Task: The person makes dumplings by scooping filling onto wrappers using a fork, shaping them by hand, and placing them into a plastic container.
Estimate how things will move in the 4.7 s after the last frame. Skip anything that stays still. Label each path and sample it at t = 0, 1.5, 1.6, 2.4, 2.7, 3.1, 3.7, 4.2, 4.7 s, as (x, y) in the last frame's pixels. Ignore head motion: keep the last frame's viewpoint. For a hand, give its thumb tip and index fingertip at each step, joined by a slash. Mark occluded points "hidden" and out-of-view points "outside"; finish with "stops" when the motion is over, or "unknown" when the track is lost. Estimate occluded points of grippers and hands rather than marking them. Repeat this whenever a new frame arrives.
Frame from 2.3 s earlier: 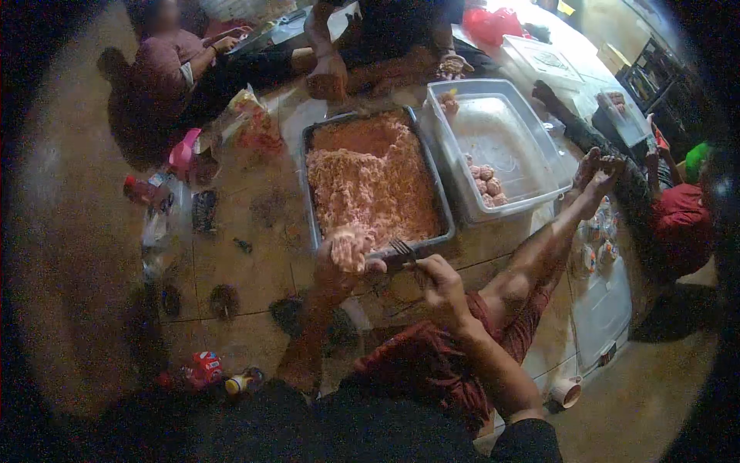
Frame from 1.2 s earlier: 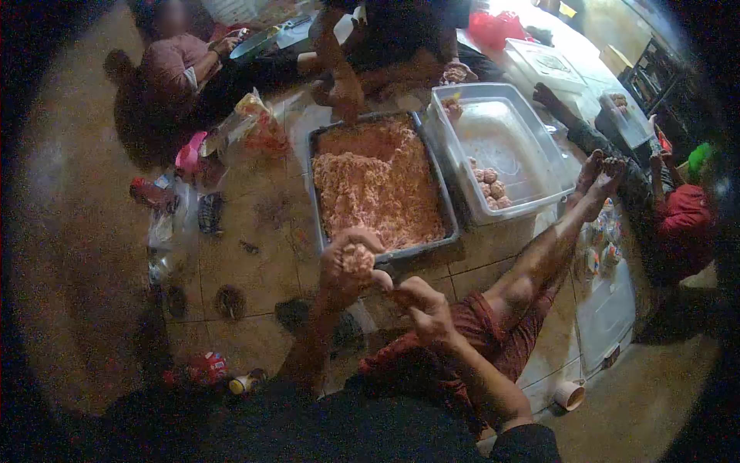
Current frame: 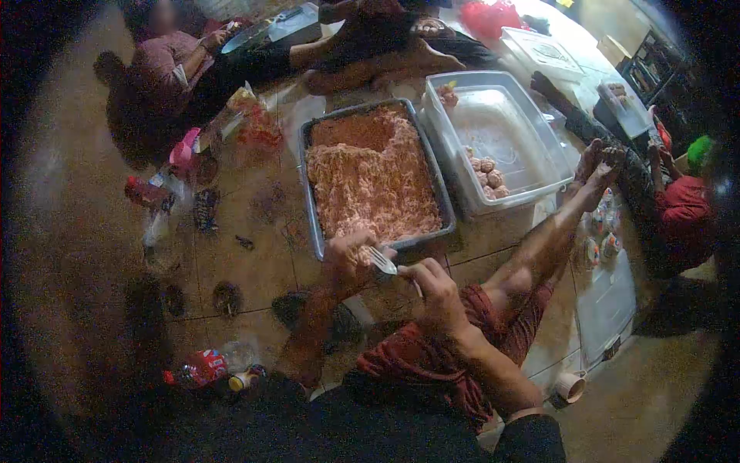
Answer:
metal fork: (392, 269) (398, 280) (413, 269) (386, 218) (410, 215) (410, 215) (410, 215) (410, 215) (394, 194)
meat dumpling in round wrapper: (363, 255) (374, 269) (371, 262) (386, 240) (456, 174) (483, 144) (478, 152) stops
left hand: (389, 263)/(374, 250) (398, 276)/(383, 264) (398, 269)/(383, 262) (395, 270)/(390, 225) (393, 242)/(399, 204) (395, 276)/(397, 254) (401, 277)/(403, 258) (414, 297)/(416, 286) (401, 295)/(397, 286)
right hand: (405, 285)/(404, 270) (419, 291)/(419, 285) (428, 284)/(429, 279) (402, 231)/(403, 213) (452, 183)/(453, 174) (478, 126)/(472, 130) (472, 128)/(481, 151) (414, 197)/(414, 193) (409, 197)/(407, 190)

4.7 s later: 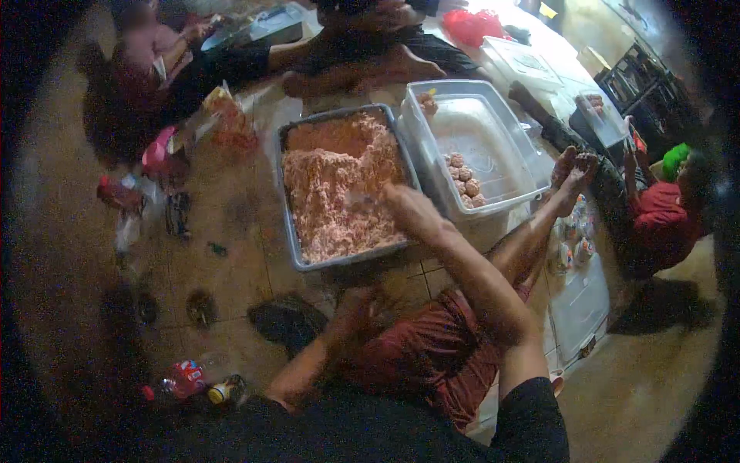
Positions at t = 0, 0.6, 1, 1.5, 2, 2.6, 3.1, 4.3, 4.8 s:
metal fork: (372, 201) hidden hidden hidden (390, 220) (362, 258) (382, 224) (371, 238) (367, 233)
meat dumpling in round wrapper: hidden (371, 291) (373, 293) (373, 294) (379, 264) (332, 250) (310, 257) (306, 261) (285, 261)
left hand: (378, 302)/(374, 293) (377, 290)/(371, 280) (386, 291)/(379, 284) (382, 287)/(379, 282) (325, 242)/(359, 243) (287, 235)/(338, 216) (274, 237)/(318, 231) (271, 239)/(315, 238) (247, 243)/(289, 226)
right hand: (387, 204)/(384, 198) (405, 200)/(408, 197) (410, 205)/(408, 201) (404, 219)/(393, 206) (404, 227)/(402, 219) (393, 270)/(381, 252) (399, 230)/(397, 222) (393, 247)/(386, 235) (380, 235)/(376, 224)

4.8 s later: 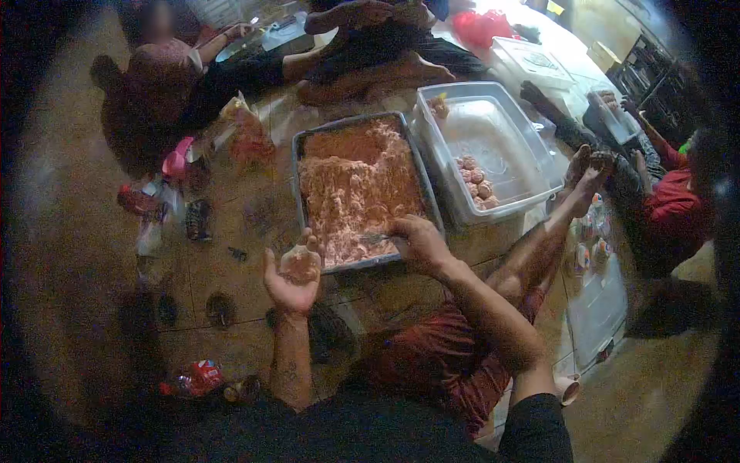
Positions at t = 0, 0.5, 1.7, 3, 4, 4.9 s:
metal fork: (380, 237) (363, 270) (376, 255) (388, 265) (389, 269) (390, 277)
meat dumpling in round wrapper: (301, 265) (332, 261) (361, 271) (348, 254) (354, 260) (371, 268)
left hand: (263, 248)/(304, 231) (295, 242)/(330, 227) (331, 239)/(346, 229) (378, 261)/(362, 241) (379, 263)/(368, 253) (388, 269)/(378, 264)
right hand: (393, 239)/(389, 229) (379, 285)/(369, 269) (378, 278)/(380, 262) (396, 275)/(390, 266) (380, 298)/(378, 277) (411, 284)/(410, 277)

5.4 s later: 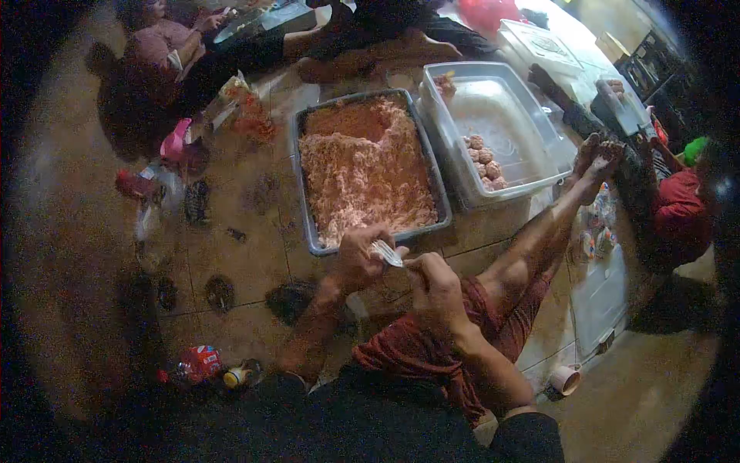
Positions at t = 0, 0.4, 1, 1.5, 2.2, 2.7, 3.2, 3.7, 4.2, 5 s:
metal fork: (397, 260) (406, 258) (404, 258) (404, 257) (425, 224) (390, 209) (390, 209) (390, 209) (390, 209) (375, 147)
meat dumpling in round wrapper: (377, 250) (379, 246) (382, 248) (381, 244) (362, 229) (424, 219) (524, 172) (514, 180) stops
left hand: (399, 251)/(386, 244) (402, 256)/(390, 242) (404, 255)/(392, 240) (405, 252)/(396, 240) (393, 247)/(379, 227) (404, 219)/(413, 207) (399, 272)/(398, 255) (402, 272)/(400, 255) (389, 287)/(398, 274) (397, 270)/(394, 271)
right hand: (419, 270)/(416, 262) (432, 263)/(431, 258) (424, 268)/(424, 260) (426, 260)/(426, 255) (437, 238)/(436, 228) (435, 223)/(433, 197) (516, 166)/(518, 164) (513, 162)/(507, 165) (423, 196)/(414, 186) (392, 162)/(386, 153)

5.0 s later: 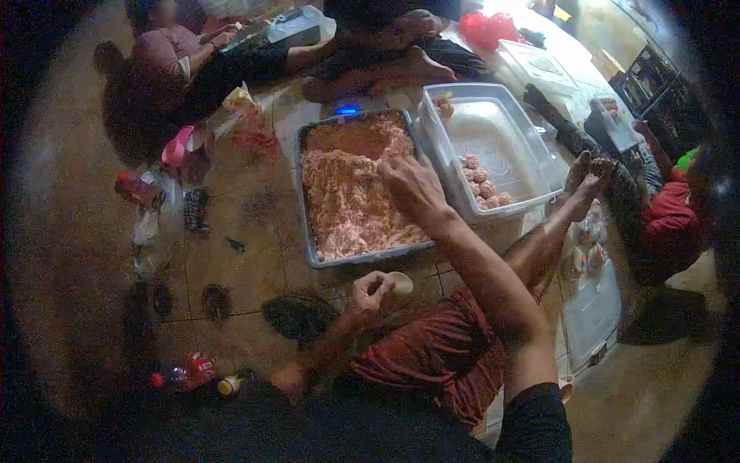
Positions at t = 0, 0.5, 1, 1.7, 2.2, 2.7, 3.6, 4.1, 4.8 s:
metal fork: (376, 166) (372, 193) (369, 204) (390, 249) (387, 269) (399, 252) (414, 243) (430, 238) (391, 225)
meat dumpling in round wrapper: (398, 284) (368, 287) (362, 291) (370, 235) (358, 245) (362, 255) (364, 258) (364, 259) (377, 268)
left hand: (393, 285)/(390, 285) (364, 277)/(364, 274) (355, 274)/(360, 270) (325, 212)/(377, 205) (323, 215)/(373, 215) (328, 222)/(388, 231) (338, 220)/(373, 226) (338, 224)/(374, 233) (388, 262)/(393, 252)
right hand: (391, 180)/(386, 171) (386, 196)/(375, 190) (384, 211)/(375, 205) (408, 264)/(400, 248) (410, 278)/(400, 268) (418, 273)/(410, 253) (425, 257)/(425, 256) (427, 244)/(423, 251) (404, 243)/(403, 230)

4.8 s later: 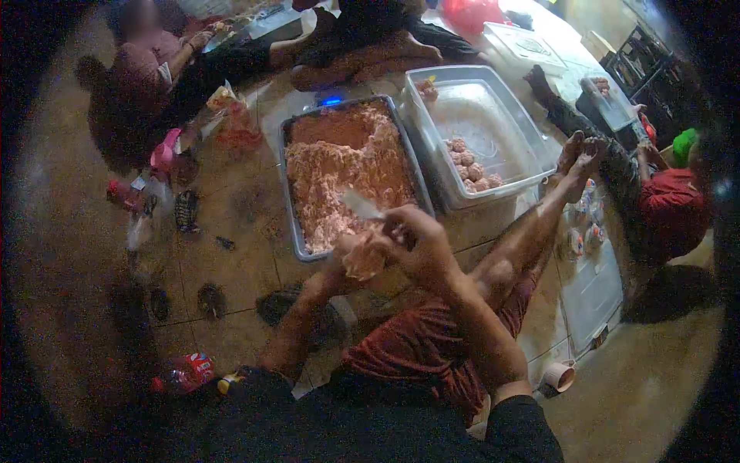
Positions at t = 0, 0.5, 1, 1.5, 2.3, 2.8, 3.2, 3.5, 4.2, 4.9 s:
metal fork: (372, 213) (372, 242) (381, 264) (388, 256) (381, 269) (380, 269) (394, 247) (396, 257) (402, 237) (398, 257)
meat dumpling in round wrapper: (364, 258) (348, 238) (348, 232) (343, 231) (353, 241) (347, 234) (350, 230) (355, 239) (357, 246) (355, 238)
left hand: (377, 251)/(382, 241) (376, 254)/(362, 242) (378, 244)/(362, 229) (377, 254)/(360, 221) (376, 253)/(370, 235) (367, 242)/(355, 222) (376, 242)/(357, 223) (372, 252)/(359, 229) (383, 263)/(372, 242) (376, 243)/(368, 233)
right hand: (388, 231)/(386, 218) (387, 263)/(378, 255) (392, 274)/(384, 264) (397, 281)/(391, 270) (395, 280)/(387, 268) (393, 281)/(388, 267) (407, 269)/(405, 250) (420, 272)/(415, 262) (418, 250)/(420, 244) (424, 273)/(420, 262)

